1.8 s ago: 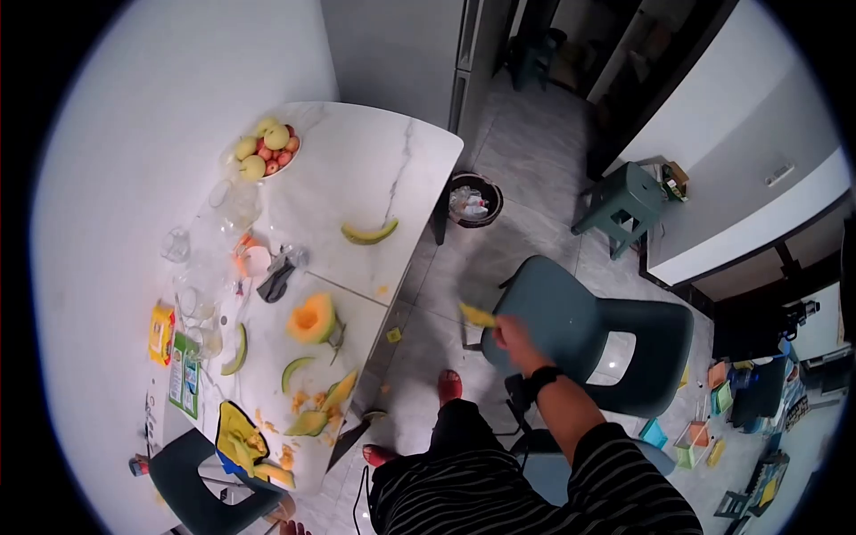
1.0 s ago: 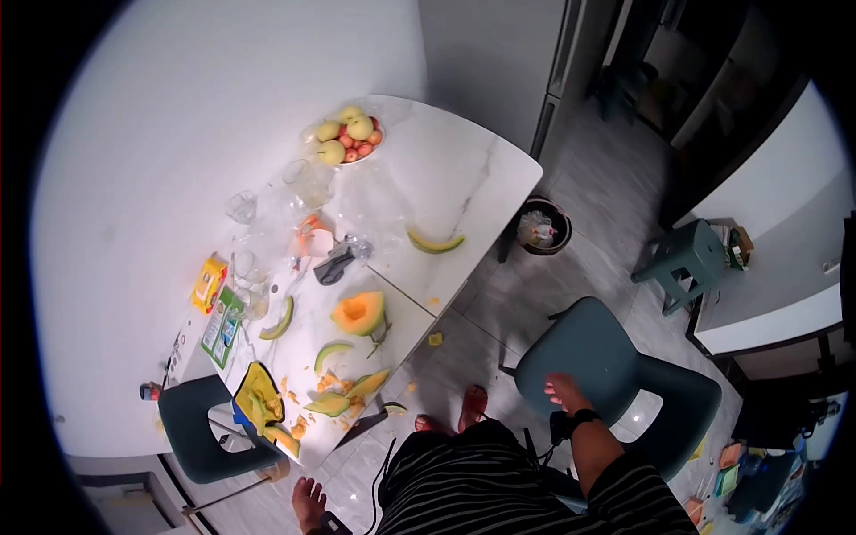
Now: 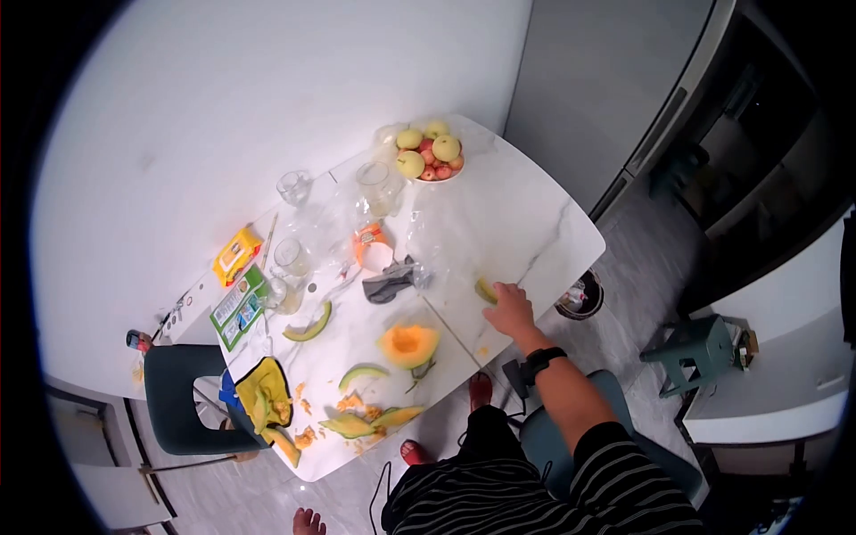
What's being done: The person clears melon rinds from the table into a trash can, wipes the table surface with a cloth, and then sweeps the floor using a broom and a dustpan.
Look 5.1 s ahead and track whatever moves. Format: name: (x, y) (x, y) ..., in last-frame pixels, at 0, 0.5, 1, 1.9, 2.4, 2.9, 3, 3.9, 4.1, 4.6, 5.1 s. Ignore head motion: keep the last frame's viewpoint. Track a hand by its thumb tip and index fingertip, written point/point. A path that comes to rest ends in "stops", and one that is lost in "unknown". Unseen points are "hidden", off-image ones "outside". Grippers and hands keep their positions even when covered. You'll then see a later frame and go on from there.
curved green melon rind: (488, 293) (490, 292) (590, 285) hidden hidden hidden hidden hidden hidden hidden hidden
clear plastic bag: (435, 241) (435, 241) (435, 241) (440, 248) (460, 196) (406, 101) (406, 108) (404, 119) stops
orange paper cup: (372, 247) (372, 247) (372, 247) (372, 247) (372, 247) (372, 247) (372, 247) (478, 254) (528, 275) (604, 299) (581, 296)
left hand: (301, 515)/(301, 509) (339, 497)/(337, 493) (317, 476)/(310, 470) (331, 516)/(329, 512) (335, 517)/(334, 513) outside/(355, 532) outside (325, 510)/(322, 506) (303, 483)/(300, 477) (300, 444)/(295, 442) (316, 478)/(314, 473)
right hand: (488, 310)/(497, 287) (501, 297)/(503, 289) (596, 296)/(600, 290) (464, 250)/(474, 239) (472, 157)/(470, 158) (419, 112)/(420, 109) (404, 147)/(405, 147) (497, 255)/(496, 252) (552, 277)/(551, 274) (625, 293)/(627, 289) (511, 268)/(507, 263)

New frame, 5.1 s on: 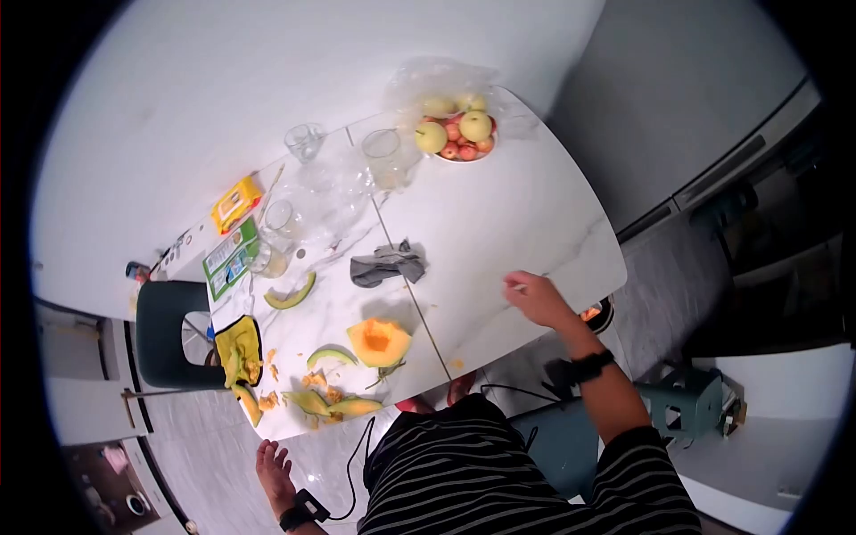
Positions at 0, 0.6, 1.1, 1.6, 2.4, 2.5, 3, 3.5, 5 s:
gray cloth: (388, 265) (386, 268) (478, 239) (485, 247) stops
orange-fleshed melon rind: (247, 404) (247, 404) (247, 404) (247, 404) (251, 392) (255, 392) (291, 391) stops
left hand: (267, 448)/(267, 441) (294, 509)/(293, 502) (278, 469)/(278, 463) (271, 449)/(270, 443) (263, 402)/(253, 399) (266, 403)/(256, 399) (300, 402)/(288, 392) (270, 423)/(263, 415) unknown
right hand: (506, 292)/(506, 282) (411, 283)/(398, 278) (483, 267)/(482, 239) (458, 360)/(460, 342) (488, 389)/(492, 373) (482, 392)/(487, 376) (415, 414)/(417, 398) (463, 409)/(469, 400) unknown

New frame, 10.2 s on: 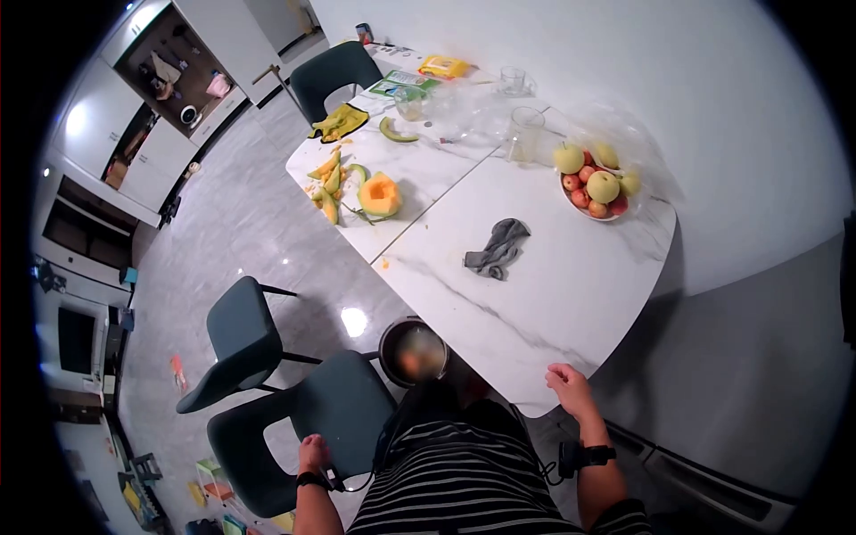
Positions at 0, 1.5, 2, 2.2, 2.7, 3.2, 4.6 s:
orange-fleshed melon rind: (324, 166) (324, 166) (324, 166) (324, 166) (324, 166) (324, 166) (279, 187)
cut cantaloupe half: (380, 195) (382, 193) (454, 150) stops
yellow-orange melon rind: (329, 207) (329, 207) (329, 207) (329, 207) (329, 207) (329, 207) (346, 213)
left hand: (318, 433)/(320, 434) (366, 197)/(374, 201) (400, 170)/(401, 173) (356, 181)/(361, 185) (306, 203)/(313, 209) (293, 180)/(296, 179) (272, 192)/(279, 195)
right hand: (549, 375)/(550, 369) (494, 306)/(500, 305) (510, 333)/(515, 332) (513, 326)/(519, 325) (500, 304)/(505, 303) (411, 264)/(422, 265) (332, 223)/(355, 218)

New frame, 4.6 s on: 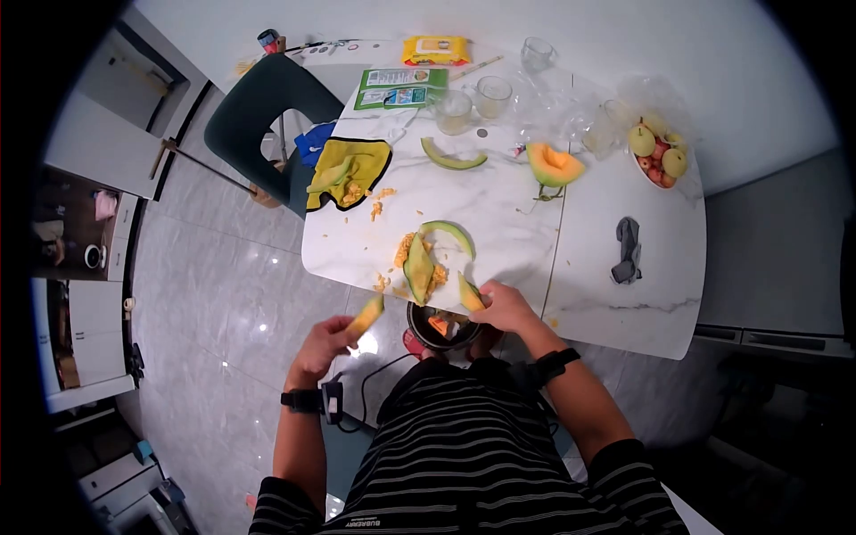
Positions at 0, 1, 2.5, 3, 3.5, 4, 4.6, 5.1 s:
wide yellow-green melon rind: (419, 269) (419, 269) (441, 297) (446, 306) hidden hidden hidden hidden
left hand: (358, 330)/(361, 325) (383, 312)/(376, 302) (444, 298)/(426, 274) (450, 307)/(433, 282) (446, 329)/(437, 307) (427, 314)/(421, 310) (397, 310)/(391, 307) (398, 321)/(389, 317)
right hand: (474, 317)/(484, 293) (482, 356)/(486, 337) (549, 362)/(553, 351) (547, 366)/(552, 356) (548, 368)/(553, 358) (559, 360)/(563, 350) (629, 279)/(643, 266) (619, 271)/(627, 254)

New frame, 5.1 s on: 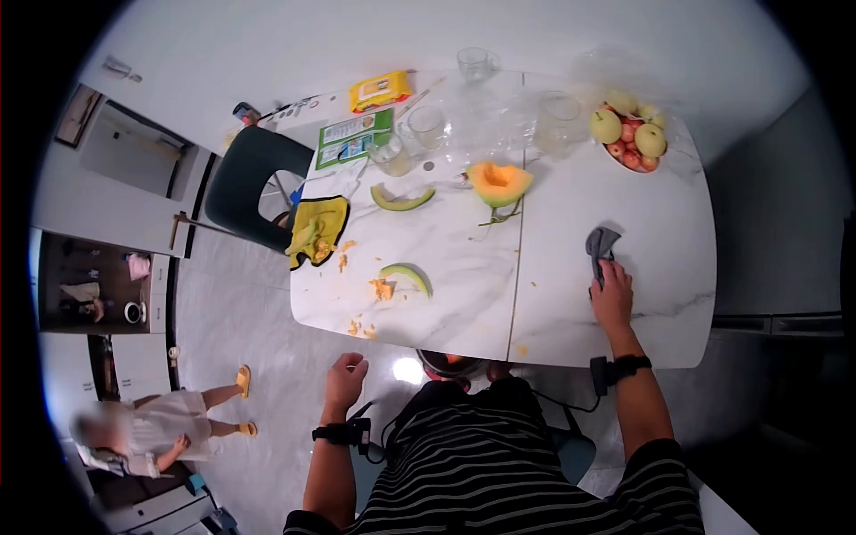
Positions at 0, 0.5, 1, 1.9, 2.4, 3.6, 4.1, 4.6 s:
gray cloth: (602, 251) (590, 283) (593, 290) stops
thin green melon rind: (409, 273) (409, 273) (409, 273) (409, 273) (409, 273) (409, 273) (409, 273) (436, 332)
yellow cloth with black trim: (317, 229) (317, 229) (319, 227) (359, 279) (362, 273) (344, 236) (397, 250) (417, 303)
pale green melon rind: (305, 237) (305, 237) (308, 229) (369, 284) (398, 306) (398, 306) (398, 306) (404, 333)
orange melon scraps: (383, 289) (383, 289) (383, 289) (383, 289) (383, 289) (383, 289) (383, 289) (402, 321)
left hand: (363, 362)/(359, 358) (301, 292)/(293, 283) (305, 238)/(301, 220) (362, 276)/(360, 282) (350, 264)/(354, 267) (337, 222)/(331, 226) (389, 259)/(390, 256) (405, 310)/(406, 308)
right hand: (597, 282)/(603, 262) (580, 316)/(598, 294) (490, 444)/(519, 438) (480, 453)/(502, 451) (490, 456)/(509, 455) (488, 464)/(502, 463) (478, 478)/(489, 478) (479, 470)/(489, 468)

